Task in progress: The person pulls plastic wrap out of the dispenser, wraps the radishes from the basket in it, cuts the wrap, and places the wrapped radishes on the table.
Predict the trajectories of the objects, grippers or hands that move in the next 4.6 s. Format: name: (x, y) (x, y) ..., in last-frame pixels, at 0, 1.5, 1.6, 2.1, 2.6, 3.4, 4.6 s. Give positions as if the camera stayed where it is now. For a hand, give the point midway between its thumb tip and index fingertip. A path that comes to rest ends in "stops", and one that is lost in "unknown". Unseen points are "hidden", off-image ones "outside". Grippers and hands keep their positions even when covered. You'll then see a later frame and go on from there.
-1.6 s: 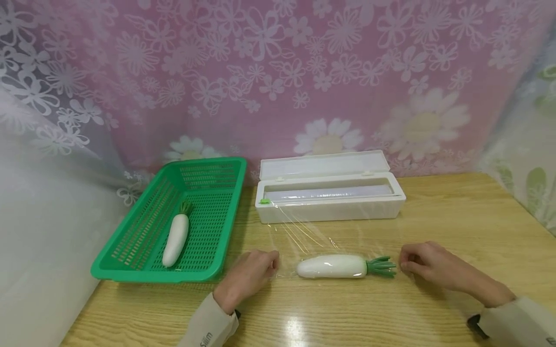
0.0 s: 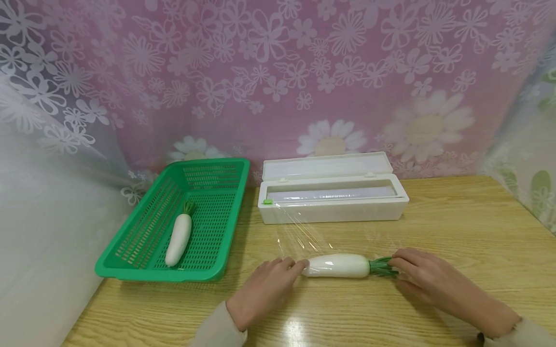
white radish with green leaves: (342, 266) (340, 252) (339, 251) (337, 244) (337, 240) (336, 235) (334, 233)
sheet of clear plastic wrap: (337, 239) (336, 232) (336, 231) (335, 228) (335, 226) (334, 224) (334, 222)
left hand: (305, 270) (300, 252) (302, 252) (301, 241) (302, 239) (301, 234) (297, 230)
right hand: (396, 275) (391, 249) (390, 247) (387, 240) (385, 231) stops

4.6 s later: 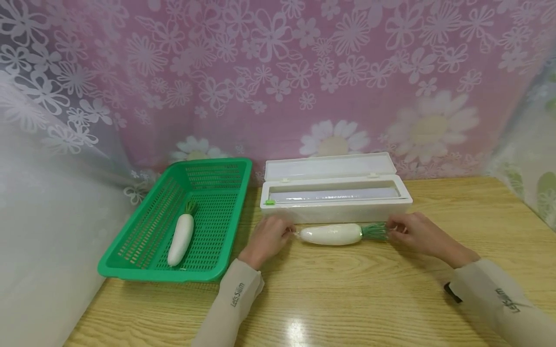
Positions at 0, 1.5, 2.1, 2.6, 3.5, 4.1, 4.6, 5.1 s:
left hand: (299, 231) (288, 216) (276, 199) stops
right hand: (392, 233) (399, 221) (383, 211) (350, 205) (290, 199) (277, 203) stops

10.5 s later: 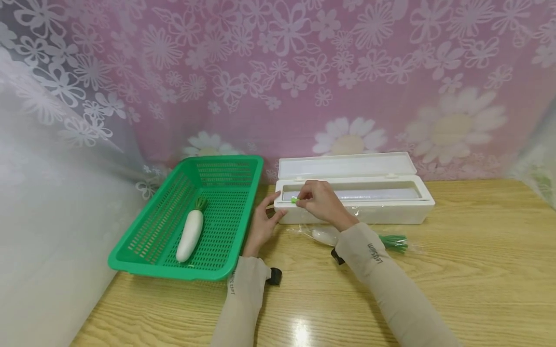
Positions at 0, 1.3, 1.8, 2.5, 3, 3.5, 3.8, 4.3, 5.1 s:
white radish with green leaves: (330, 235) (330, 235) (330, 235) (330, 235) (330, 235) (330, 235) (330, 235) (330, 235) (364, 247)
sheet of clear plastic wrap: (368, 223) (368, 223) (368, 223) (368, 223) (368, 223) (368, 223) (359, 229) (367, 235) (368, 235)
green sliding cutter tab: (295, 200) (321, 200) (344, 200) (392, 199) (422, 196) stops
left hand: (289, 201) (286, 200) (286, 200) (288, 199) (286, 200) (284, 200) (284, 203) (288, 209) (306, 211)
right hand: (302, 203) (328, 202) (351, 202) (401, 203) (429, 201) (431, 199) (430, 197) (434, 205) (422, 214)

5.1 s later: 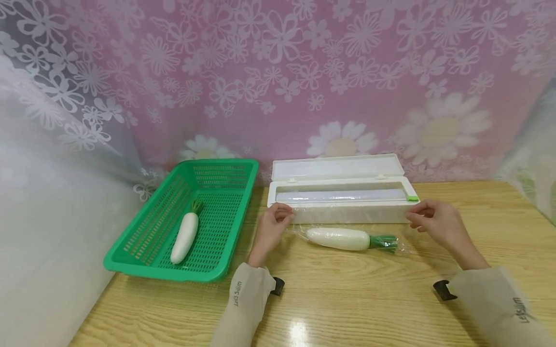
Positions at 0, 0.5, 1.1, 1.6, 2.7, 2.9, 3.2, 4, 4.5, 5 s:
left hand: (300, 212) (309, 213) (298, 210) (296, 207) (290, 206) (291, 208) (290, 212) (288, 226) (289, 235) (291, 246)
right hand: (411, 213) (406, 213) (401, 207) (408, 202) (412, 202) (411, 204) (412, 207) (417, 222) (420, 228) (414, 240)

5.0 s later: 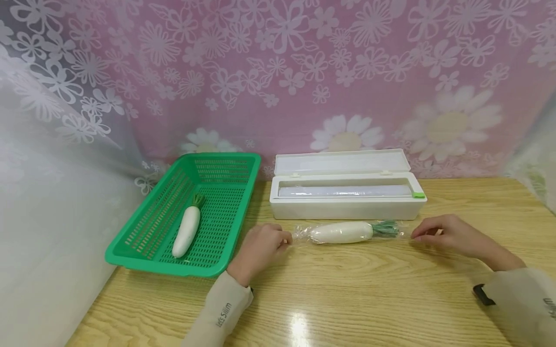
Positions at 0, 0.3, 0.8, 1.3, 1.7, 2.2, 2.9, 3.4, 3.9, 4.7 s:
white radish with green leaves: (348, 232) (348, 232) (348, 231) (349, 232) (349, 232) (351, 235) (354, 237) (353, 235) (354, 234) (383, 239)
sheet of clear plastic wrap: (349, 233) (349, 233) (349, 231) (351, 232) (351, 232) (353, 235) (356, 237) (356, 235) (357, 234) (385, 239)
left hand: (294, 243) (291, 241) (295, 232) (323, 232) (321, 236) (318, 234) (317, 233) (318, 230) (328, 233) (356, 242)
right hand: (420, 238) (412, 234) (416, 232) (397, 226) (399, 229) (406, 232) (409, 229) (407, 227) (408, 225) (429, 223)

